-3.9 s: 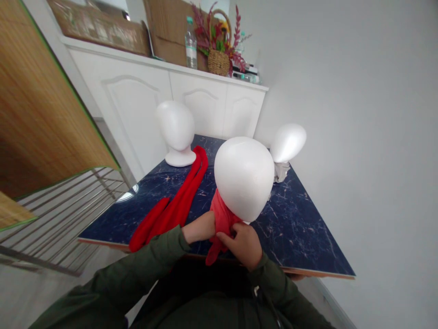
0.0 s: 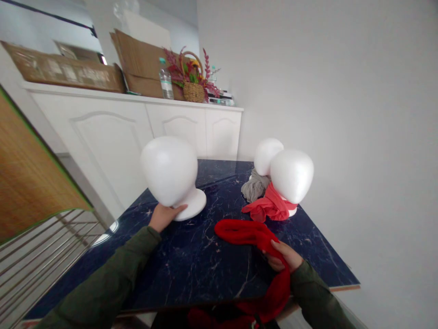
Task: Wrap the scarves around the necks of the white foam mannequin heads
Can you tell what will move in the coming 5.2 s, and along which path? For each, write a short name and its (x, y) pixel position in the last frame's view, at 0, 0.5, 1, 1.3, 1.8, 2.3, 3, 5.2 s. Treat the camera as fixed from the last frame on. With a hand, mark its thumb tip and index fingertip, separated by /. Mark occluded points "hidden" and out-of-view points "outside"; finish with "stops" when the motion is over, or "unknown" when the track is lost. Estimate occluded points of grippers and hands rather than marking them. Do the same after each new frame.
white foam mannequin head: (170, 174) (215, 215) (211, 217) (211, 217) (211, 217) (211, 217) (211, 217) (279, 211)
red scarf: (268, 247) outside outside outside (230, 156) (247, 252) (235, 274) (262, 265)
left hand: (185, 206)/(177, 198) (214, 259)/(205, 231) outside/(192, 283) outside (51, 174)/(106, 151) (158, 222)/(159, 219) (214, 285)/(223, 276) (250, 252)/(260, 239)
right hand: (272, 240)/(264, 254) outside outside outside (270, 156)/(257, 154) (241, 223)/(240, 213) (235, 270)/(235, 256) (289, 245)/(285, 234)

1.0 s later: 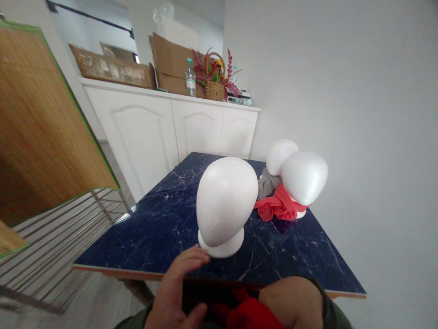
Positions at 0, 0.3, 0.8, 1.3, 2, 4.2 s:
white foam mannequin head: (226, 203) (226, 203) (226, 203) (226, 203) (226, 203) (288, 206)
red scarf: (252, 314) (235, 299) (248, 148) (253, 240) (242, 256) (265, 252)
left hand: (208, 295)/(206, 250) (214, 306)/(210, 302) (112, 148)/(147, 135) (177, 202)/(179, 200) (222, 261)/(230, 255) (256, 240)/(266, 230)
right hand: outside (260, 306)/(270, 315) (284, 152)/(272, 149) (249, 215)/(249, 206) (241, 252)/(241, 242) (294, 241)/(291, 231)

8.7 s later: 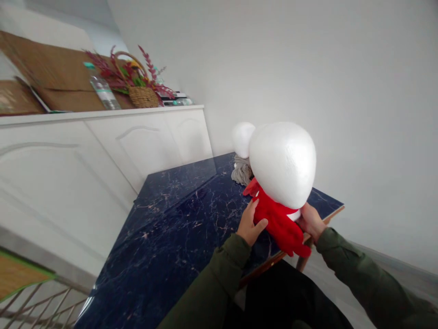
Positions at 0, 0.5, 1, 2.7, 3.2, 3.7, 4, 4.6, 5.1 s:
white foam mannequin head: (282, 167) (221, 161) (216, 167) stops
red scarf: (279, 222) (213, 212) (219, 213) (215, 97) (186, 26) hidden (203, 224) (211, 210) (211, 210)
left hand: (266, 219)/(257, 200) (193, 203)/(195, 198) (174, 204)/(166, 202) (176, 200)/(178, 194) (152, 192)/(159, 185) (83, 166)/(101, 162) (144, 165)/(146, 164) (194, 206)/(190, 196) (229, 196)/(213, 183)
right hand: (294, 195)/(289, 196) (236, 184)/(229, 184) (239, 185)/(234, 186) unknown

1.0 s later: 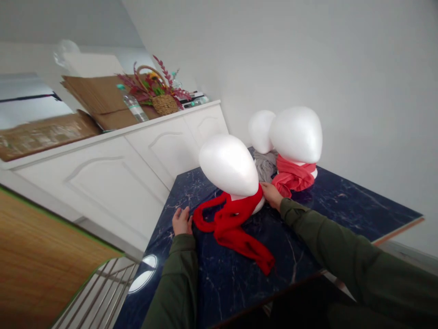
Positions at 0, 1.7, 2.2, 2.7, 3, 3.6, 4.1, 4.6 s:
white foam mannequin head: (230, 168) (229, 170) (229, 170) (229, 170) (229, 170) (229, 170) (227, 169) (165, 171)
red scarf: (234, 219) (212, 90) outside hidden (190, 260) (203, 239) stops
left hand: (193, 207)/(186, 204) (192, 204)/(194, 197) (169, 198)/(174, 191) (111, 179)/(124, 174) (163, 171)/(166, 170) (210, 210)/(207, 198) (245, 200)/(228, 185) (184, 198)/(177, 189)

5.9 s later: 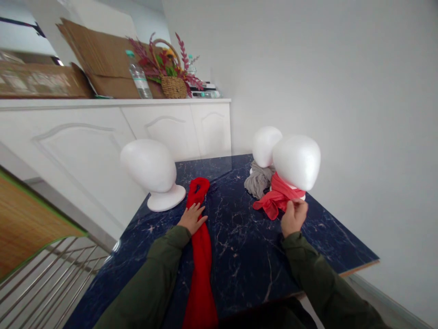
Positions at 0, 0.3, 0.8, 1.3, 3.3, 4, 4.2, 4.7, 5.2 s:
white foam mannequin head: (296, 164) (296, 164) (285, 164) (286, 162) (179, 217) (104, 221) (121, 207) (126, 198) (126, 198)
coral pink scarf: (277, 197) (277, 197) (275, 198) (264, 199) (227, 252) (223, 250) (226, 246) (211, 216) (211, 216)
left hand: (207, 217)/(206, 209) (202, 214)/(202, 204) (216, 215)/(218, 209) (278, 228)/(263, 202) (200, 252)/(190, 231) (139, 251)/(115, 241) (147, 236)/(131, 225) (146, 239)/(108, 233) (239, 239)/(246, 224)
right hand: (291, 202)/(292, 199) (311, 194)/(313, 192) (306, 192)/(306, 192) (291, 197)/(281, 195) (225, 248)/(217, 249) (237, 250)/(232, 252) (235, 242)/(229, 228) (235, 217)/(228, 215) (281, 176)/(278, 176)

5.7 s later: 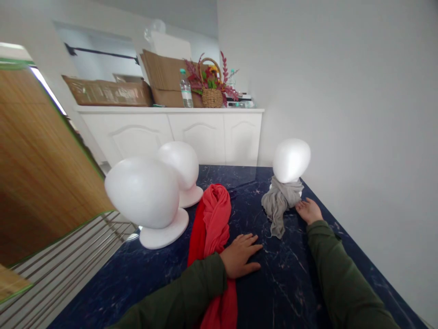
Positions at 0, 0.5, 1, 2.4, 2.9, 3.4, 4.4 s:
white foam mannequin head: (291, 162) (279, 161) (273, 172) hidden hidden (199, 276) (74, 256)
gray scarf: (280, 201) (271, 200) (258, 212) (278, 280) (278, 309) outside (226, 267)
left hand: (261, 270)/(264, 247) (260, 268)/(264, 248) (262, 265)/(260, 230) (200, 161)/(200, 153) (230, 215)/(238, 200) (213, 292)/(201, 241) (119, 293)/(114, 277)
right hand: (305, 199)/(300, 197) (291, 195)/(291, 197) (277, 214)/(277, 215) unknown

